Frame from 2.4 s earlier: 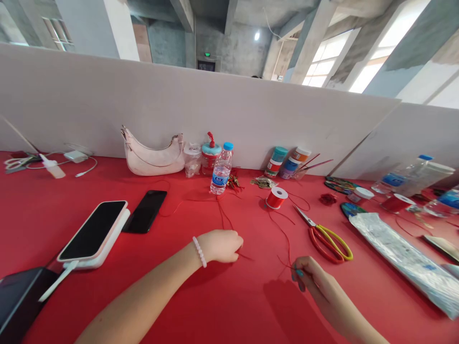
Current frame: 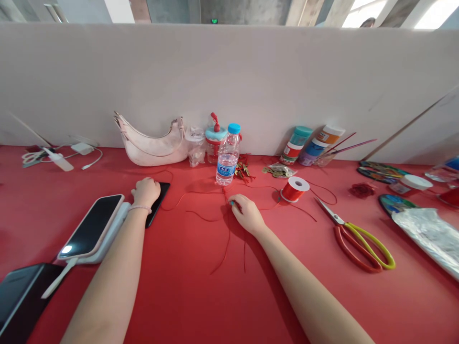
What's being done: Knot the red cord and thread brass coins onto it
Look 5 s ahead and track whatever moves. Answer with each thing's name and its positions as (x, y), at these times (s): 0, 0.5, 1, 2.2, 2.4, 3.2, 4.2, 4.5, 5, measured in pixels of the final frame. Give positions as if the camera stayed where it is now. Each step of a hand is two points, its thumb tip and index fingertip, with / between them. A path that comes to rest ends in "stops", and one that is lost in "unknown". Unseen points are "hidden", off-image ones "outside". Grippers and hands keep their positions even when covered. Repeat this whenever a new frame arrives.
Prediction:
left hand: (155, 182)/(157, 184) (157, 175)/(159, 173) (208, 184)/(218, 180) (216, 231)/(212, 224) (211, 225)/(213, 227) (210, 223)/(213, 224) (221, 211)/(221, 213) (225, 210)/(225, 210) (179, 212)/(180, 213)
right hand: (235, 206)/(228, 204) (235, 205)/(228, 203) (237, 204)/(229, 201) (228, 217)/(237, 204) (231, 221)/(239, 212) (237, 221)/(235, 220) (242, 203)/(238, 203) (240, 205)/(234, 202) (243, 200)/(239, 201)

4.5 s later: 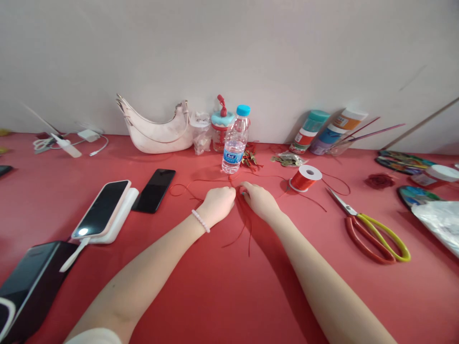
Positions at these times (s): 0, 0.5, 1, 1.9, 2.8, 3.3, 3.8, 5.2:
red cord: (237, 196) (236, 194) (235, 194) (238, 192) (237, 189) (237, 189) (238, 187) (235, 192)
left hand: (231, 197)/(231, 198) (184, 198)/(186, 200) (194, 194)/(195, 195) (216, 193)/(209, 176) (205, 191)/(199, 171) (220, 190)/(214, 175) (217, 185)/(201, 170) (230, 193)/(212, 177)
right hand: (247, 193)/(240, 190) (249, 189)/(246, 189) (250, 188)/(244, 185) (326, 155)/(342, 132) (275, 177)/(273, 176) (292, 164)/(286, 153) (324, 164)/(317, 146) (246, 187)/(254, 176)

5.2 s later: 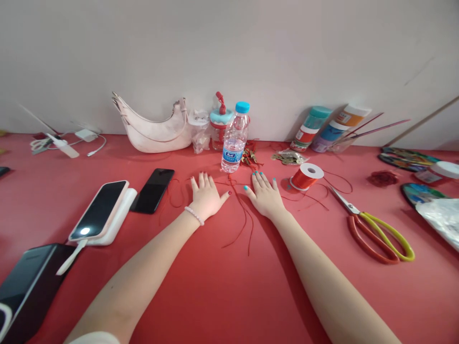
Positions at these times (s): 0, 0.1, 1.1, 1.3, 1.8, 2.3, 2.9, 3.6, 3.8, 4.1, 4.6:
red cord: (235, 191) (235, 191) (231, 184) (232, 182) (231, 185) (230, 185) (231, 186) (230, 184) (229, 182) stops
left hand: (229, 192)/(212, 176) (227, 190)/(207, 174) (230, 195)/(231, 180) (231, 195)/(230, 181) (229, 197)/(224, 179) (229, 198)/(226, 179) (229, 198)/(225, 180) (228, 199)/(225, 181) (227, 199)/(226, 180) (229, 200)/(233, 178) (229, 202)/(232, 179)
right hand: (247, 186)/(254, 175) (247, 185)/(255, 174) (237, 194)/(238, 179) (238, 195)/(238, 179) (241, 196)/(239, 181) (243, 196)/(239, 182) (242, 195)/(242, 184) (237, 201)/(232, 186) (236, 206)/(229, 189) (234, 207)/(227, 190) (231, 208)/(226, 190)

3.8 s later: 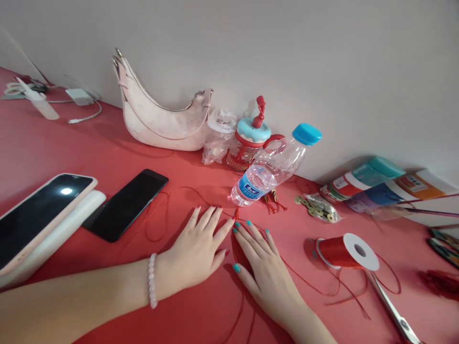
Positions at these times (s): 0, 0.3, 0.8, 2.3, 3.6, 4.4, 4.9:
red cord: (235, 222) (236, 219) (235, 218) (238, 219) (238, 222) (239, 239) (237, 250)
left hand: (227, 249)/(233, 218) (229, 253)/(244, 221) (228, 254)/(241, 220) (222, 241)/(235, 221) (234, 275)/(229, 275) unknown
right hand: (236, 262)/(232, 231) (233, 265)/(230, 232) (228, 267)/(229, 232) (231, 267)/(229, 235) (260, 244)/(255, 246) (301, 325)/(277, 317) (285, 316)/(270, 310)

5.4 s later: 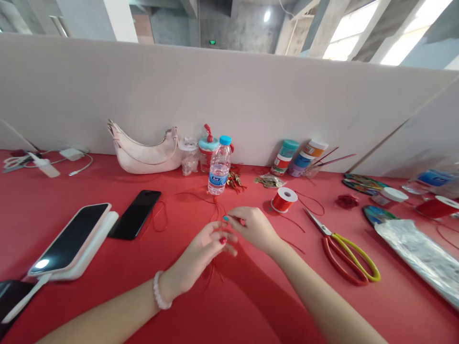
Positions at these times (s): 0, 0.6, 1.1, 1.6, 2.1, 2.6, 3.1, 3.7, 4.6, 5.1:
red cord: (217, 210) (213, 222) (212, 223) (212, 228) (213, 232) (214, 232) (212, 231) (211, 228) stops
left hand: (226, 240)/(229, 228) (130, 243)/(127, 243) (132, 241)/(130, 250) (137, 238)/(130, 249) (136, 230)/(134, 232) (121, 220)/(114, 218) (186, 252)/(194, 243) (182, 246)/(187, 245) (200, 244)/(201, 246) (198, 243)/(198, 248)
right hand: (231, 216)/(231, 227) (239, 215)/(239, 222) (236, 221)/(236, 223) (241, 226)/(234, 220) (244, 226)/(236, 223) (243, 226)/(235, 223) (244, 220)/(237, 210) (214, 252)/(212, 254) (222, 236)/(216, 236) (229, 235)/(224, 234)

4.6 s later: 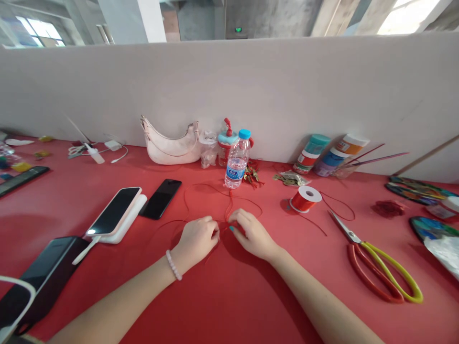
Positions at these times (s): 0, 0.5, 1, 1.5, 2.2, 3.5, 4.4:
left hand: (215, 231)/(216, 234) (213, 230)/(213, 234) (215, 230)/(213, 237) (219, 231)/(217, 234) (178, 246)/(166, 225) (226, 283)/(240, 260) (210, 225)/(200, 205)
right hand: (236, 226)/(230, 226) (242, 227)/(238, 226) (238, 225)/(235, 229) (240, 221)/(236, 226) (291, 195)/(295, 196) (248, 210)/(247, 200) (241, 213)/(245, 198)

